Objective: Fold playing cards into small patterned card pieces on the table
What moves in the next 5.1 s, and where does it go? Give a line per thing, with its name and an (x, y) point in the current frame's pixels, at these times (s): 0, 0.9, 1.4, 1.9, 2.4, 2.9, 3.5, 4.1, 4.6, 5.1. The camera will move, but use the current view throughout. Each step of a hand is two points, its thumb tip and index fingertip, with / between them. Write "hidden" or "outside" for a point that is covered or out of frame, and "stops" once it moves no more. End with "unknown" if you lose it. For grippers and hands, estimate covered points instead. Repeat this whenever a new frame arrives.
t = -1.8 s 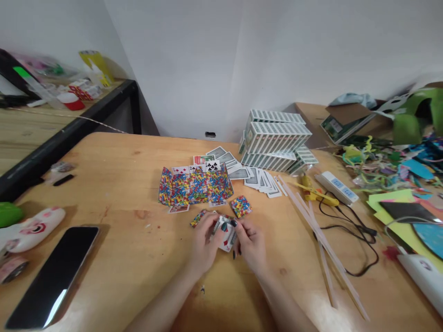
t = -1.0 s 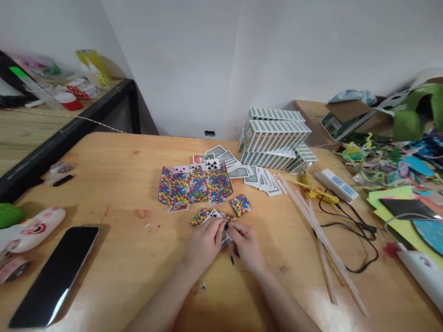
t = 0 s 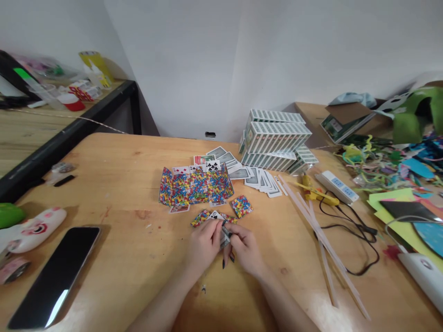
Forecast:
folded playing cards with red pips and grey backs: (226, 236) (227, 228) (226, 230) (228, 230) (225, 226) (226, 225) (227, 226) (224, 219) (222, 224) (217, 226)
left hand: (219, 225)/(224, 226) (223, 229)/(228, 222) (221, 233)/(229, 225) (219, 237)/(230, 226) (212, 235)/(225, 223) (218, 230)/(226, 224) (214, 231)/(224, 222) (218, 223)/(219, 222) (212, 218)/(214, 216) (214, 219)/(217, 222)
right hand: (230, 240)/(216, 237) (235, 229)/(227, 224) (232, 230)/(227, 227) (234, 233)/(227, 225) (236, 230)/(227, 221) (236, 228)/(230, 223) (238, 228)/(230, 220) (238, 218)/(234, 222) (232, 226)/(232, 230) (217, 244)/(216, 244)

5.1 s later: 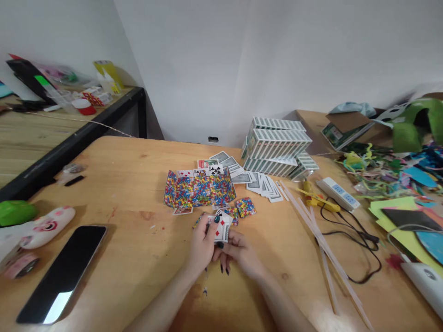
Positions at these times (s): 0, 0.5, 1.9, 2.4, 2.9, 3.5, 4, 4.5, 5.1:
folded playing cards with red pips and grey backs: (219, 228) (223, 231) (224, 245) (224, 248) (221, 245) (219, 243) (225, 241) (222, 240) (223, 244)
left hand: (216, 221)/(219, 225) (214, 230)/(222, 222) (217, 234)/(220, 233) (217, 234)/(220, 236) (211, 230)/(217, 234) (212, 226)/(221, 226) (225, 225)/(228, 227) (223, 223)/(226, 230) (224, 228)/(232, 230)
right hand: (219, 245)/(218, 246) (232, 229)/(219, 247) (232, 236)/(231, 236) (233, 239)/(232, 237) (229, 229)/(213, 237) (227, 233)/(215, 240) (229, 234)/(219, 237) (227, 242)/(218, 240) (230, 237)/(225, 253)

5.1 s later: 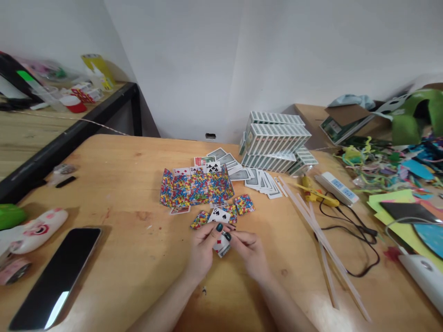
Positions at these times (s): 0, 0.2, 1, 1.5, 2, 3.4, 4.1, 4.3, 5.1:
folded playing cards with red pips and grey backs: (221, 243) (222, 243) (224, 241) (225, 231) (230, 228) (227, 226) (228, 226) (225, 227) (221, 224)
left hand: (222, 227)/(230, 229) (223, 228)/(231, 231) (220, 228)/(228, 231) (220, 226)/(228, 222) (226, 233)/(232, 227) (220, 231)/(227, 224) (222, 228)/(226, 225) (218, 226)/(224, 220) (212, 223)/(217, 211)
right hand: (228, 236)/(224, 252) (226, 236)/(222, 250) (229, 243)/(215, 238) (231, 231)/(222, 229) (240, 230)/(231, 224) (242, 223)/(235, 219) (236, 222)/(233, 223) (231, 216)/(230, 220) (228, 222)/(224, 215)

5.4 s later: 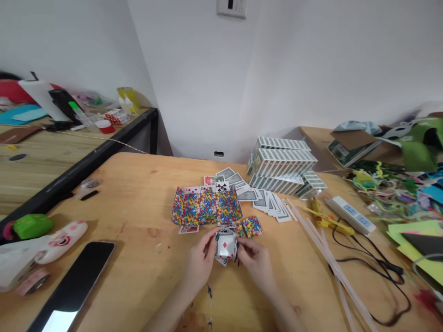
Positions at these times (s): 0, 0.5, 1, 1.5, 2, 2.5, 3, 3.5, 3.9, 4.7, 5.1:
left hand: (216, 240)/(220, 229) (219, 246)/(220, 227) (218, 245)/(223, 235) (221, 247)/(228, 239) (221, 248)/(232, 238) (206, 239)/(205, 223) (222, 253)/(221, 250) (229, 268)/(228, 240) (228, 263)/(230, 236) (226, 264)/(231, 239) (230, 264)/(232, 236)
right hand: (235, 246)/(230, 243) (236, 249)/(232, 249) (239, 247)/(232, 244) (234, 248)/(226, 244) (235, 246)/(220, 254) (237, 245)/(221, 251) (249, 240)/(237, 229) (241, 242)/(236, 230) (238, 242)/(234, 230) (231, 247)/(230, 234) (234, 245)/(234, 232)

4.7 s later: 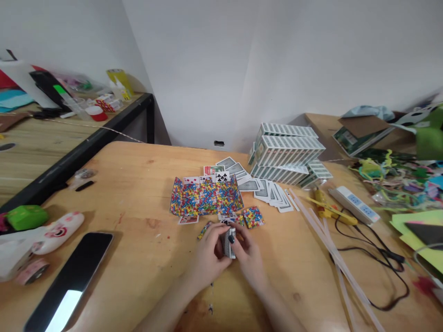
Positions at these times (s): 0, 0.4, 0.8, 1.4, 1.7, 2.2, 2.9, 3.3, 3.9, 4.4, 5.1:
folded playing cards with red pips and grey backs: (230, 243) (233, 241) (231, 241) (233, 248) (235, 251) (239, 245) (231, 250) (233, 239) (236, 235) (233, 234) (230, 232)
left hand: (226, 254)/(231, 230) (230, 254)/(232, 227) (232, 255)/(233, 227) (234, 264)/(237, 233) (240, 271)/(240, 236) (240, 266)/(237, 231) (232, 264)/(237, 257) (231, 253)/(233, 236) (235, 256)/(233, 226) (227, 248)/(228, 221) (221, 241)/(224, 219)
right hand: (231, 238)/(230, 225) (234, 236)/(235, 223) (238, 242)/(230, 226) (235, 248)/(229, 236) (237, 247)/(229, 237) (238, 244)/(238, 224) (230, 262)/(233, 233) (232, 251)/(241, 218) (241, 247)/(243, 219) (238, 244)/(237, 217) (236, 234)/(231, 234)

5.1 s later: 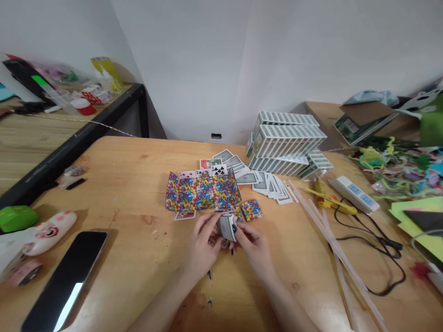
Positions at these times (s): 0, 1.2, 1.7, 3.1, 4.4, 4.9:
folded playing cards with red pips and grey backs: (228, 227) (226, 225) (225, 225) (228, 230) (226, 239) (253, 213)
left hand: (218, 236)/(221, 214) (216, 232)/(221, 212) (216, 232)/(221, 212) (219, 237)/(225, 216) (218, 233)/(217, 248) (226, 240)/(226, 228)
right hand: (234, 229)/(228, 229) (235, 229)/(233, 225) (237, 229)/(236, 227) (235, 236)/(235, 236) (228, 236)/(225, 243) (262, 211)/(263, 225)

